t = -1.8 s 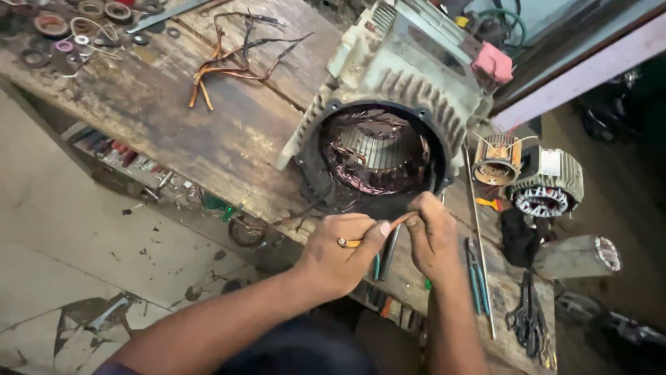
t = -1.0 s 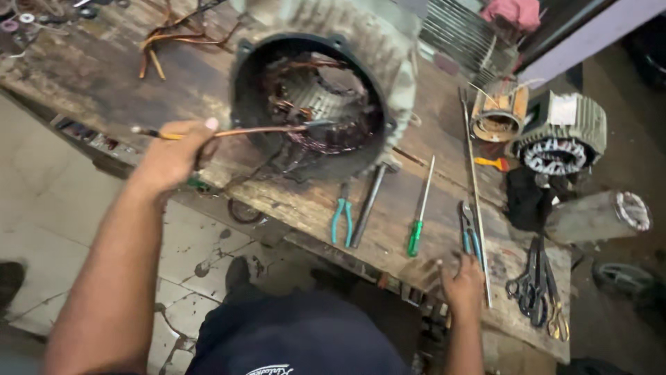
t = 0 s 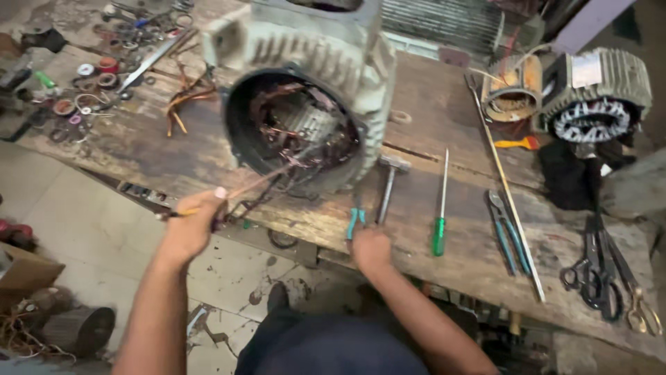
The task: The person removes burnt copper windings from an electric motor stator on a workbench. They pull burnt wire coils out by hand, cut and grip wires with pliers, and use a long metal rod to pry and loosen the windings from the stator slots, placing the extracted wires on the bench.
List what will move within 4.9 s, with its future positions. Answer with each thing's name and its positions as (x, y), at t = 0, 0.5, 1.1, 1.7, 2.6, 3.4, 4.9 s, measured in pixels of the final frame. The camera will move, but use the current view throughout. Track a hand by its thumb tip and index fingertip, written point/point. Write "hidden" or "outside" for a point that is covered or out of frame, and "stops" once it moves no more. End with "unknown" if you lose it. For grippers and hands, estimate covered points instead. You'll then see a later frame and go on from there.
teal-handled cutting pliers: (357, 216) (352, 229) (341, 181) (300, 142) (310, 132) (295, 132) (270, 195)
long copper lead wire with orange sleeve: (246, 189) (230, 171) (316, 185) (347, 185) (314, 194) (274, 185) (158, 257)
left hand: (221, 194)/(219, 217) (224, 185)/(220, 196) (303, 248)/(306, 237) (326, 254)/(329, 239) (283, 273)/(289, 248) (282, 221)/(279, 196) (96, 277)/(95, 282)
right hand: (347, 241)/(359, 230) (378, 225)/(373, 236) (380, 224)/(387, 220) (373, 183)/(353, 180) (374, 159)/(358, 173) (361, 136)/(337, 148) (315, 228)/(298, 215)

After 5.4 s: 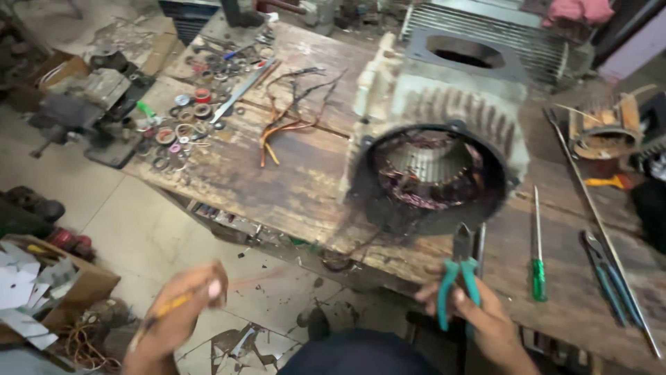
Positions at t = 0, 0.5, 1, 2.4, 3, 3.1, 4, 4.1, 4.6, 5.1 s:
teal-handled cutting pliers: (459, 275) (463, 297) (478, 320) (496, 292) (506, 283) (505, 288) (444, 255) (442, 256) (439, 258) (446, 253)
long copper lead wire with orange sleeve: (241, 281) (294, 126) (308, 122) stops
thin burnt wire strand: (402, 239) (402, 239) (402, 239) (450, 275) (425, 269) (423, 263) (394, 234) (394, 234) (401, 244) (401, 250)
left hand: (212, 290)/(211, 303) (268, 120)/(270, 138) (305, 203)/(311, 211) (459, 322)/(439, 315) (425, 291)/(415, 307) (418, 285)/(406, 305) (380, 228)/(362, 249) (382, 230)/(362, 251) (385, 244)/(373, 262) (387, 257)/(368, 277)
right hand: (458, 290)/(438, 269) (460, 316)/(449, 301) (469, 328)/(465, 318) (502, 309)/(492, 296) (502, 285)/(504, 287) (509, 297)/(503, 296) (454, 269)/(444, 260) (453, 270)/(440, 263) (450, 275)/(436, 261) (457, 266)/(441, 253)

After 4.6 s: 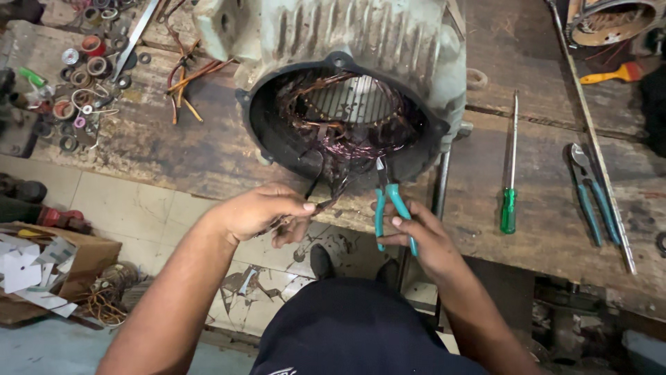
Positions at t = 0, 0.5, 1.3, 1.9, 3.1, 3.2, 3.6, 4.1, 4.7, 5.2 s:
teal-handled cutting pliers: (389, 202) (393, 198) (402, 191) (390, 223) (427, 259) (423, 256) (404, 234) (416, 230) (465, 206) (441, 221)
thin burnt wire strand: (324, 205) (328, 214) (344, 225) (237, 256) hidden hidden hidden hidden hidden hidden
burnt copper winding bundle with lead: (298, 96) (298, 96) (298, 96) (298, 96) hidden hidden (302, 104) (285, 123) (284, 127) (276, 137)
left hand: (308, 206)/(297, 228) (314, 220)/(294, 245) (330, 239)/(308, 262) (227, 280)/(236, 308) (210, 128)/(207, 116) (212, 199)/(224, 184) (330, 163)/(343, 117) (283, 185)/(289, 172) (293, 165)/(277, 148) (282, 164)/(275, 147)
right hand: (400, 221)/(388, 205) (404, 213)/(389, 197) (405, 193)/(393, 194) (399, 230)/(384, 237) (416, 274)/(414, 279) (412, 270)/(413, 275) (398, 249)/(404, 248) (416, 248)/(416, 236) (461, 224)/(464, 216) (443, 239)/(439, 228)

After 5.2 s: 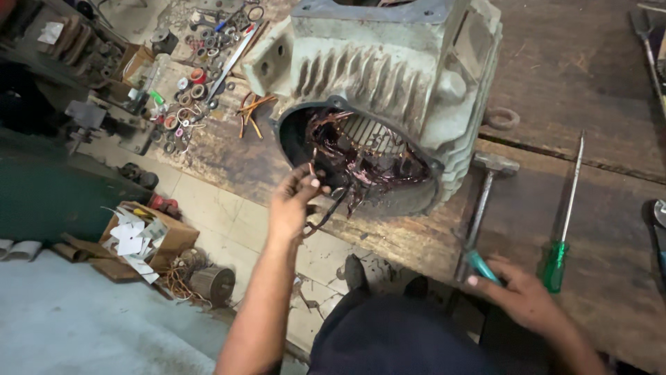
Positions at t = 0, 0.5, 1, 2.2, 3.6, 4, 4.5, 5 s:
teal-handled cutting pliers: (478, 264) (424, 266) (367, 219) (341, 219) (317, 193) (320, 197) (323, 271) (360, 250)
burnt copper winding bundle with lead: (313, 158) (301, 157) (308, 157) (338, 131) (322, 113) (320, 115) (299, 157) (304, 158)
left hand: (317, 183)/(315, 167) (294, 178)/(297, 160) (309, 182)/(298, 170) (355, 140)/(372, 139) (327, 158)/(327, 154) (330, 164)/(331, 159) (269, 220)/(290, 207) (288, 225)/(306, 210)
right hand: (476, 283)/(476, 272) (424, 290)/(414, 273) (372, 225)/(361, 223) (343, 230)/(336, 216) (321, 204)/(305, 193) (337, 200)/(315, 207) (312, 292)/(311, 279) (350, 277)/(345, 259)

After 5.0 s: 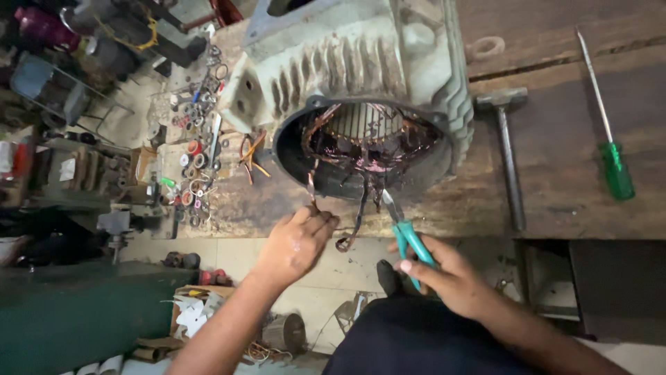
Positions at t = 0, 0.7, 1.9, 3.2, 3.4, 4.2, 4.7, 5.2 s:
teal-handled cutting pliers: (406, 235) (427, 226) (425, 181) (383, 137) (383, 135) (422, 171) (632, 174) (559, 185)
burnt copper winding bundle with lead: (313, 170) (307, 144) (353, 164) (372, 148) (374, 148) (361, 128) (375, 118) (381, 108)
left hand: (325, 240)/(336, 218) (323, 161)/(300, 143) (364, 197)/(361, 186) (389, 190)/(388, 185) (392, 188)/(391, 180) (354, 152)/(356, 134) (365, 136)/(377, 126) (372, 128)/(386, 117)
right hand: (408, 266)/(395, 250) (429, 254)/(414, 235) (434, 209)/(423, 188) (400, 152)/(407, 137) (401, 151)/(409, 139) (433, 209)/(425, 195) (644, 191)/(659, 172) (399, 196)/(380, 172)

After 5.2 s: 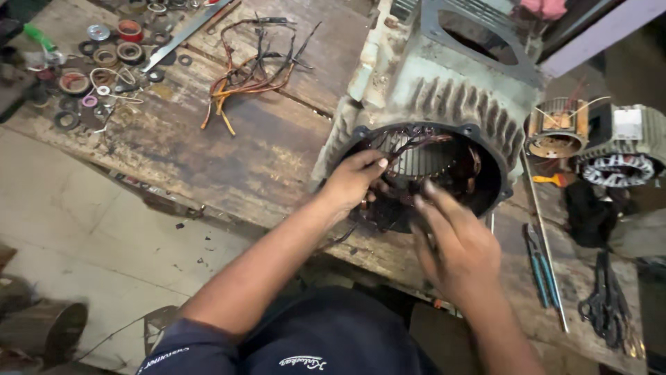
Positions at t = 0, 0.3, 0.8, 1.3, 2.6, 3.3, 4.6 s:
burnt copper winding bundle with lead: (399, 152) (405, 148) (411, 146) (411, 141) (409, 133) (425, 144) (413, 165)
left hand: (385, 162)/(392, 160) (398, 162)/(404, 161) (405, 158)/(411, 155) (399, 161)/(394, 141) (400, 132)/(395, 133) (423, 168)/(423, 149) (418, 202)/(421, 180)
right hand: (423, 235)/(427, 209) (413, 169)/(428, 138) (434, 156)/(435, 145) (410, 156)/(433, 154) (412, 158)/(413, 146) (420, 200)/(442, 160) (474, 268)/(479, 257)

